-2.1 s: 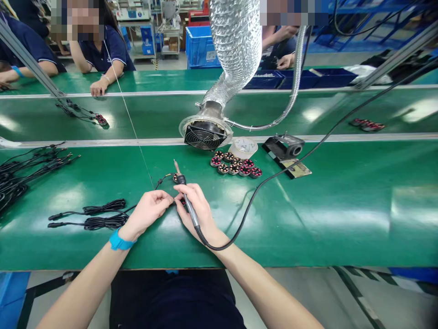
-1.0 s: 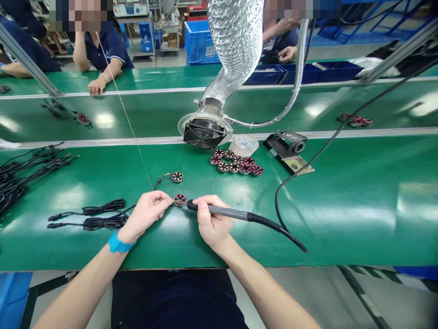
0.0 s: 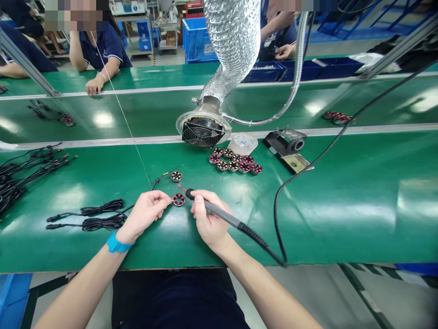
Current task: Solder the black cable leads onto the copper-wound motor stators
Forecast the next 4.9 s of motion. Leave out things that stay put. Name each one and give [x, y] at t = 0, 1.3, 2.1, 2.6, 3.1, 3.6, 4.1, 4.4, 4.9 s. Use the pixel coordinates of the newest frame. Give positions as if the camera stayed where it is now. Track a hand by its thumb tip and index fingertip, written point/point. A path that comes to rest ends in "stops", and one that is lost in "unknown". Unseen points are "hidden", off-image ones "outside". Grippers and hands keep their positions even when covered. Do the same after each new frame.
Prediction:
soldering iron: [211, 207] [184, 204] [214, 233] [211, 235] [211, 234] [217, 231] [208, 221] [205, 217] [185, 203]
right hand: [197, 196]/[190, 194] [179, 204]/[170, 194] [202, 224]/[196, 221] [199, 223]/[192, 222] [199, 223]/[191, 221] [203, 219]/[197, 216] [199, 211]/[192, 202] [195, 208]/[189, 196] [181, 204]/[171, 185]

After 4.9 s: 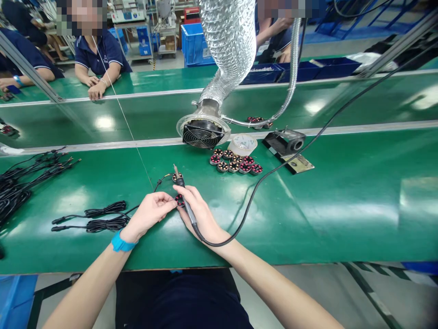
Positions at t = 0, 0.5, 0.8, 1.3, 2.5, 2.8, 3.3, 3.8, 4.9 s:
soldering iron: [187, 204] [189, 203] [191, 203] [194, 203] [193, 203] [193, 203] [194, 196] stops
copper-wound motor stator: [180, 200] [181, 200] [182, 199] [185, 199] [183, 200] [183, 200] [182, 204] [183, 210] [182, 212]

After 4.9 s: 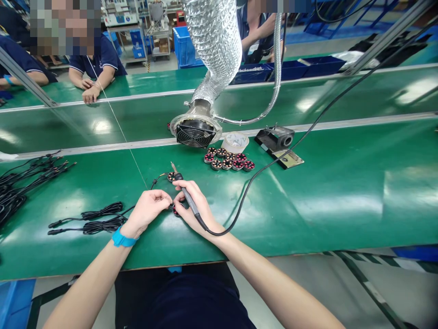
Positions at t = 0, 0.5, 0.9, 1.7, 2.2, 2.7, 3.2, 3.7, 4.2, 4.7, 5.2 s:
left hand: [169, 204]/[172, 205] [170, 202]/[172, 206] [169, 200]/[169, 206] [168, 197]/[170, 201] [171, 199]/[170, 203] [175, 197]/[172, 202] [175, 199]/[172, 204] [171, 202]/[172, 204] [171, 202]/[172, 203] [171, 200]/[169, 204] [174, 198]/[172, 204]

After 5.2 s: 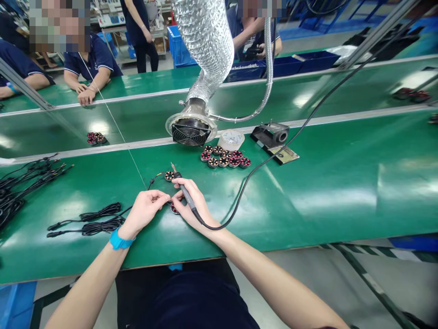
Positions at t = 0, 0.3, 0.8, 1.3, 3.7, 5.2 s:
soldering iron: [186, 194] [187, 200] [186, 199] [185, 199] [224, 185] [180, 189]
copper-wound motor stator: [174, 207] [176, 207] [176, 201] [174, 202] [186, 191] [173, 190]
bundled black cable: [101, 228] [101, 228] [100, 229] [96, 232] hidden [91, 231]
strand of solder wire: [129, 153] [123, 151] [119, 149] [102, 142] hidden [86, 127]
bunch of motor stators: [96, 139] [96, 139] [96, 139] [96, 139] hidden [216, 175]
right hand: [178, 197]/[172, 182] [171, 211]/[173, 186] [176, 206]/[172, 186] [174, 204]/[170, 187] [210, 183]/[215, 169] [179, 194]/[167, 178]

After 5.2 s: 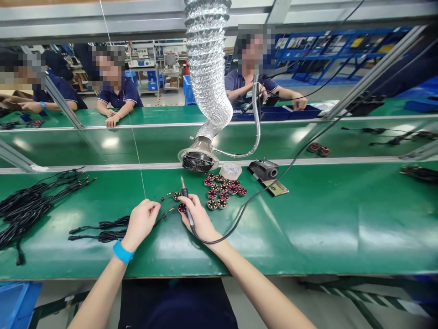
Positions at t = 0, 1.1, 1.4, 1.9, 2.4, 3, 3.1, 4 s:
soldering iron: [188, 208] [186, 208] [186, 207] [186, 210] [192, 208] [206, 207] [206, 207] hidden
copper-wound motor stator: [182, 208] [182, 208] [182, 208] [182, 209] [189, 205] [177, 186] [173, 176] [144, 138]
copper-wound motor stator: [177, 196] [177, 196] [177, 196] [177, 196] [177, 196] [169, 182] [168, 179] [142, 136]
bundled black cable: [113, 236] [116, 235] [115, 236] [115, 235] [116, 235] [110, 231] [125, 230] [153, 177]
bundled black cable: [114, 223] [114, 223] [114, 223] [114, 223] [114, 223] [111, 226] [120, 225] [149, 172]
strand of solder wire: [138, 160] [142, 158] [142, 158] [142, 158] [142, 158] [142, 158] [142, 158] [135, 129]
left hand: [160, 205]/[162, 207] [177, 208]/[175, 216] [176, 207]/[174, 216] [180, 208]/[178, 214] [178, 206]/[177, 205] [175, 193]/[176, 187] [172, 184]/[172, 180] [150, 143]/[146, 143]
right hand: [186, 213]/[178, 198] [182, 213]/[177, 199] [183, 211]/[176, 198] [184, 211]/[176, 201] [191, 210]/[184, 197] [201, 205]/[198, 197] [201, 205]/[197, 197] unknown

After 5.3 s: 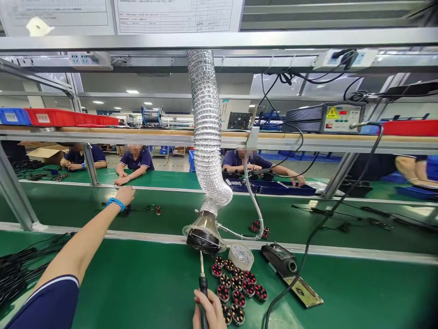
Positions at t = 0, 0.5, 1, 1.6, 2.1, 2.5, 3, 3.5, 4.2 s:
soldering iron: [203, 297] [205, 302] [207, 309] [264, 306] [227, 325] outside outside [256, 325] outside
strand of solder wire: [134, 187] [140, 186] [147, 184] [186, 247] [216, 318] outside outside outside outside

